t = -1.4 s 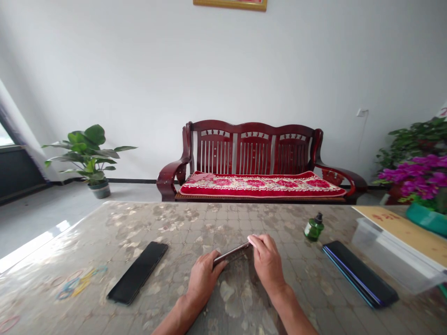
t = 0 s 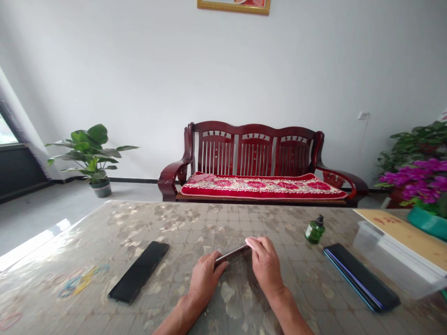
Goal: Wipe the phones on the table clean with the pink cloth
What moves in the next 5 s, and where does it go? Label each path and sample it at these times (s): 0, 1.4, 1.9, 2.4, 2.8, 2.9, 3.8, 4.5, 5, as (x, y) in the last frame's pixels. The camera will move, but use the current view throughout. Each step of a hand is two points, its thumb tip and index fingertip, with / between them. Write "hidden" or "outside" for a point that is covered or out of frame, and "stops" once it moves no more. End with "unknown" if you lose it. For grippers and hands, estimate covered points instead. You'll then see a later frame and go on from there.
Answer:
black smartphone: (234, 253) (235, 253) (234, 252) (236, 250) (236, 253) (237, 254) (238, 257) (241, 269) (242, 275)
small pink cloth: (249, 242) (249, 242) (243, 244) (252, 240) (259, 241) (259, 241) (253, 246) (244, 253) (242, 257)
left hand: (223, 262)/(221, 267) (223, 262)/(223, 263) (227, 257)/(229, 257) (226, 257)/(227, 259) (227, 260)/(229, 262) (229, 262)/(230, 263) (235, 281)/(241, 271) (243, 312)/(254, 291) (243, 309)/(245, 277)
right hand: (255, 246)/(246, 240) (255, 244)/(246, 240) (250, 248)/(241, 243) (259, 244)/(252, 238) (260, 242)/(256, 237) (259, 242)/(256, 237) (252, 246)/(249, 241) (243, 252)/(240, 251) (245, 257)/(237, 257)

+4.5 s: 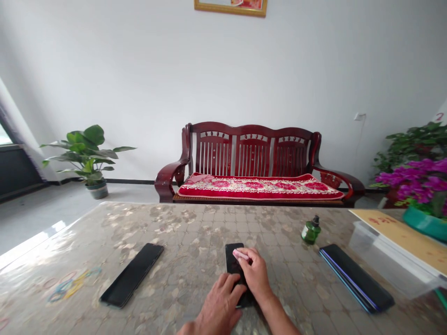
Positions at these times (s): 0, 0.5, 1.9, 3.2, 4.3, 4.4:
small pink cloth: (240, 254) (237, 258) (227, 248) (233, 247) (235, 251) (236, 253)
left hand: (238, 314)/(249, 293) (238, 311)/(241, 278) stops

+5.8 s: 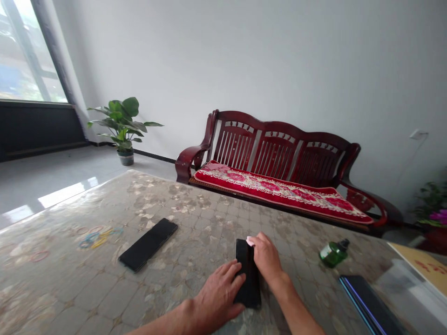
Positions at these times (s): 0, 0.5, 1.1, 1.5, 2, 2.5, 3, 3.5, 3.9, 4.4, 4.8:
black smartphone: (248, 272) (247, 271) (247, 270) (246, 271) (245, 271) (244, 271) (244, 260) (245, 259) (245, 259) (243, 261) (242, 262)
small pink cloth: (250, 241) (249, 245) (244, 242) (243, 252) (241, 253) (239, 250) (243, 245) (247, 238) (248, 235) (249, 256) (251, 254)
left hand: (241, 311)/(246, 280) (240, 307)/(246, 279) (241, 302)/(247, 277) (241, 303)/(248, 278) (241, 304)/(248, 279) (242, 305)/(249, 279) (236, 287)/(245, 266) (236, 289)/(245, 266) (236, 291)/(246, 266) (225, 243)/(251, 237) (232, 246)/(250, 240)
right hand: (257, 243)/(247, 241) (257, 248)/(247, 245) (251, 244)/(242, 244) (249, 252)/(239, 255) (248, 255)/(238, 258) (247, 252)/(237, 254) (249, 246)/(241, 248) (254, 241)/(245, 241) (255, 238)/(245, 237) (255, 261)/(245, 253) (257, 260)/(247, 252)

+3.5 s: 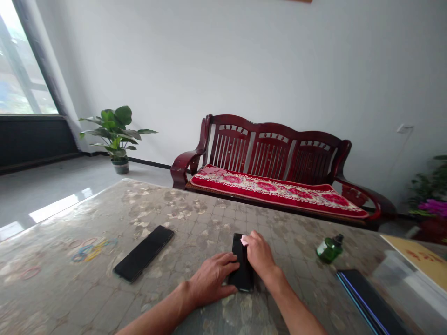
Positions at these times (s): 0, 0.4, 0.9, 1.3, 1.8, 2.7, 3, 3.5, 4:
black smartphone: (242, 262) (243, 261) (241, 263) (241, 264) (241, 248) (240, 248) (238, 249) stops
small pink cloth: (244, 240) (246, 237) (247, 258) (249, 256) (261, 249) (253, 244) (245, 246) (239, 244) (238, 246)
left hand: (235, 292)/(243, 269) (235, 294)/(244, 269) (223, 247)/(249, 239) (230, 249)/(248, 242) (230, 263)/(230, 240) (228, 262)/(228, 243) (228, 262)/(228, 243) (228, 262)/(228, 243) (226, 262)/(229, 240)
right hand: (251, 242)/(242, 243) (252, 239)/(243, 239) (253, 263)/(243, 255) (254, 261)/(245, 254) (265, 252)/(258, 244) (260, 247)/(250, 244) (252, 248)/(241, 246) (246, 244)/(236, 244) (245, 247)/(235, 247)

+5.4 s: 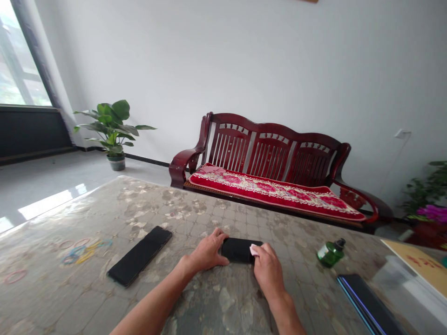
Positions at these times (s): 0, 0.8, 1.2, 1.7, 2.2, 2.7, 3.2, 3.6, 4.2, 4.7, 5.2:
small pink cloth: (254, 249) (242, 253) (250, 252) (256, 251) (255, 252) (252, 249) (240, 251) (239, 250) (236, 252) (251, 241) (253, 242)
right hand: (259, 253)/(250, 248) (250, 257)/(239, 253) (256, 256)/(246, 252) (263, 256)/(254, 251) (262, 255)/(253, 250) (258, 253)/(248, 248) (248, 253)/(237, 249) (246, 252)/(236, 249) (242, 252)/(232, 250) (259, 244)/(248, 239) (262, 245)/(249, 242)

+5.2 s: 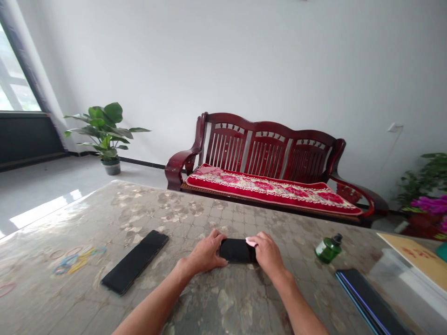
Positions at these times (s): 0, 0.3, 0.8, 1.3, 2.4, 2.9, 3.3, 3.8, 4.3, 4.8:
small pink cloth: (251, 242) (254, 253) (241, 254) (243, 248) (238, 251) stops
right hand: (260, 244)/(247, 241) (263, 256)/(249, 251) (250, 256)/(238, 251) (249, 252)/(239, 248) (245, 254)/(235, 251) stops

